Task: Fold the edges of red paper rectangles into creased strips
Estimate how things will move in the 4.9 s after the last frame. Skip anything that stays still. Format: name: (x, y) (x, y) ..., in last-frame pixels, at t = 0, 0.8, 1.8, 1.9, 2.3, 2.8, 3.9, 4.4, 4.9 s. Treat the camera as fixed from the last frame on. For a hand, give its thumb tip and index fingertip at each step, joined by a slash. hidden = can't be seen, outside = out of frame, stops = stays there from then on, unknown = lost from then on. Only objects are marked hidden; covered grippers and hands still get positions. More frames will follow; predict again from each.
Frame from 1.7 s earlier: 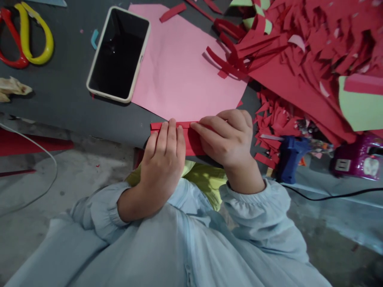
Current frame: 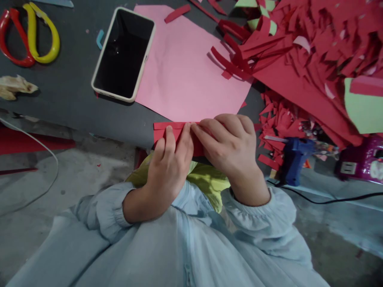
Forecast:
red paper rectangle with folded edges: (197, 143) (195, 145) (189, 153) (189, 153) (190, 154) (190, 153) (192, 149) stops
left hand: (182, 150)/(192, 132) (161, 158)/(170, 137) (165, 162)/(170, 138) (164, 162)/(170, 139) (164, 159)/(171, 138) (165, 159)/(168, 137) (162, 154)/(170, 134) (164, 148)/(167, 128) (168, 147)/(191, 123)
right hand: (199, 130)/(193, 129) (188, 128)/(180, 129) (184, 139)/(177, 142) (185, 139)/(177, 142) (185, 139)/(178, 143) (184, 138)/(179, 140) (198, 138)/(193, 139) (198, 137)/(193, 139) (200, 139)/(190, 141)

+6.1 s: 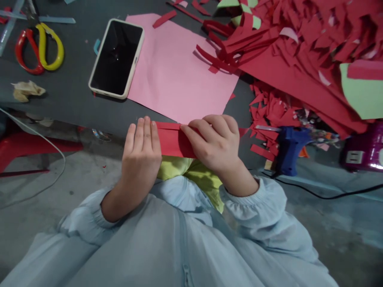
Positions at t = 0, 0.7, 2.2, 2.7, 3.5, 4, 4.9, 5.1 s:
red paper rectangle with folded edges: (187, 141) (184, 142) (186, 142) (185, 142) (186, 142) (186, 142) (195, 142) (195, 141)
left hand: (157, 150)/(157, 123) (155, 145)/(153, 122) (160, 158)/(161, 130) (164, 151)/(166, 128) (161, 150)/(162, 125) (160, 145)/(165, 124) (163, 144)/(179, 123) (165, 144)/(179, 123)
right hand: (190, 129)/(182, 130) (188, 130)/(185, 137) (189, 133)/(181, 134) (187, 134)/(178, 134) (190, 133)/(178, 131) (190, 132)/(184, 134) (205, 129)/(200, 131) (207, 130)/(200, 134)

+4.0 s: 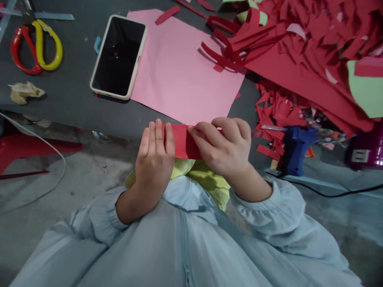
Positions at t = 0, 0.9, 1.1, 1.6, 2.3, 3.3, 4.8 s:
red paper rectangle with folded edges: (192, 143) (201, 143) stops
left hand: (165, 146)/(169, 125) (167, 145)/(184, 124) (169, 145)/(185, 124) (172, 144)/(187, 123) (174, 144)/(198, 121) (179, 159)/(181, 132) (187, 154)/(190, 130)
right hand: (196, 133)/(190, 135) (212, 130)/(207, 132) (214, 131)/(206, 134) (213, 130)/(206, 135) (209, 133)/(200, 137) stops

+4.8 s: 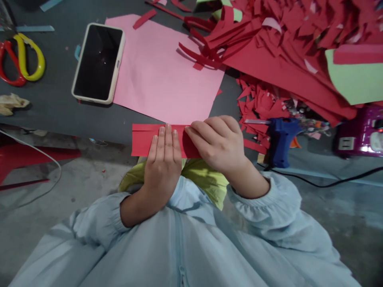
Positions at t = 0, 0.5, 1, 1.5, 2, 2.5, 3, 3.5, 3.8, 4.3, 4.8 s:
left hand: (174, 154)/(175, 130) (179, 154)/(180, 130) (180, 154)/(182, 130) (178, 156)/(178, 132) (149, 156)/(146, 130) (167, 154)/(170, 131) (169, 154)/(175, 130) (169, 151)/(175, 128) (172, 149)/(176, 128) (173, 149)/(182, 126) (163, 152)/(172, 128)
right hand: (191, 133)/(185, 138) (191, 133)/(190, 136) (190, 133)/(188, 138) (191, 133)/(189, 135) (193, 133)/(184, 137) (192, 134)/(183, 136) (208, 129)/(200, 130) (204, 129)/(201, 133) (204, 128)/(202, 135) (216, 133)/(209, 134) (214, 134)/(207, 137)

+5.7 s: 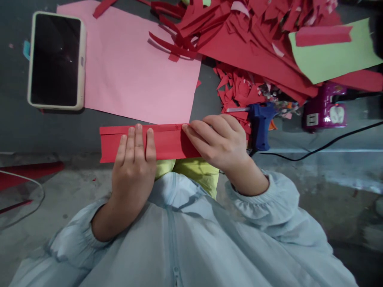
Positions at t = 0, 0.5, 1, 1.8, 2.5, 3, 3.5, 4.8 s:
red paper rectangle with folded edges: (162, 143) (162, 143) (162, 144) (160, 144) (160, 145) (160, 144) (156, 143) (152, 143)
left hand: (148, 156)/(153, 131) (147, 156)/(153, 132) (144, 154)/(152, 131) (146, 155)/(150, 133) (142, 155)/(146, 132) (145, 153)/(147, 130) (164, 150)/(167, 131) (175, 147)/(182, 126)
right hand: (190, 131)/(186, 134) (189, 132)/(185, 135) (188, 133)/(186, 136) (187, 135)/(186, 139) (188, 134)/(185, 135) (188, 134)/(185, 137) (187, 135)/(182, 141) (199, 133)/(192, 137)

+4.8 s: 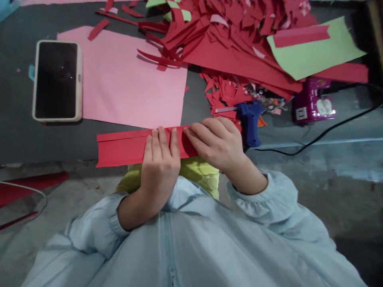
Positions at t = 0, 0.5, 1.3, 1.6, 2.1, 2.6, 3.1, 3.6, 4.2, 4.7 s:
right hand: (190, 135)/(185, 139) (196, 143)/(187, 130) (193, 145)/(188, 131) (189, 146)/(185, 134) (200, 136)/(196, 130) (193, 132)/(188, 133) (194, 136)/(188, 135) (193, 142)/(184, 127) (198, 154)/(189, 136) (195, 151)/(189, 134)

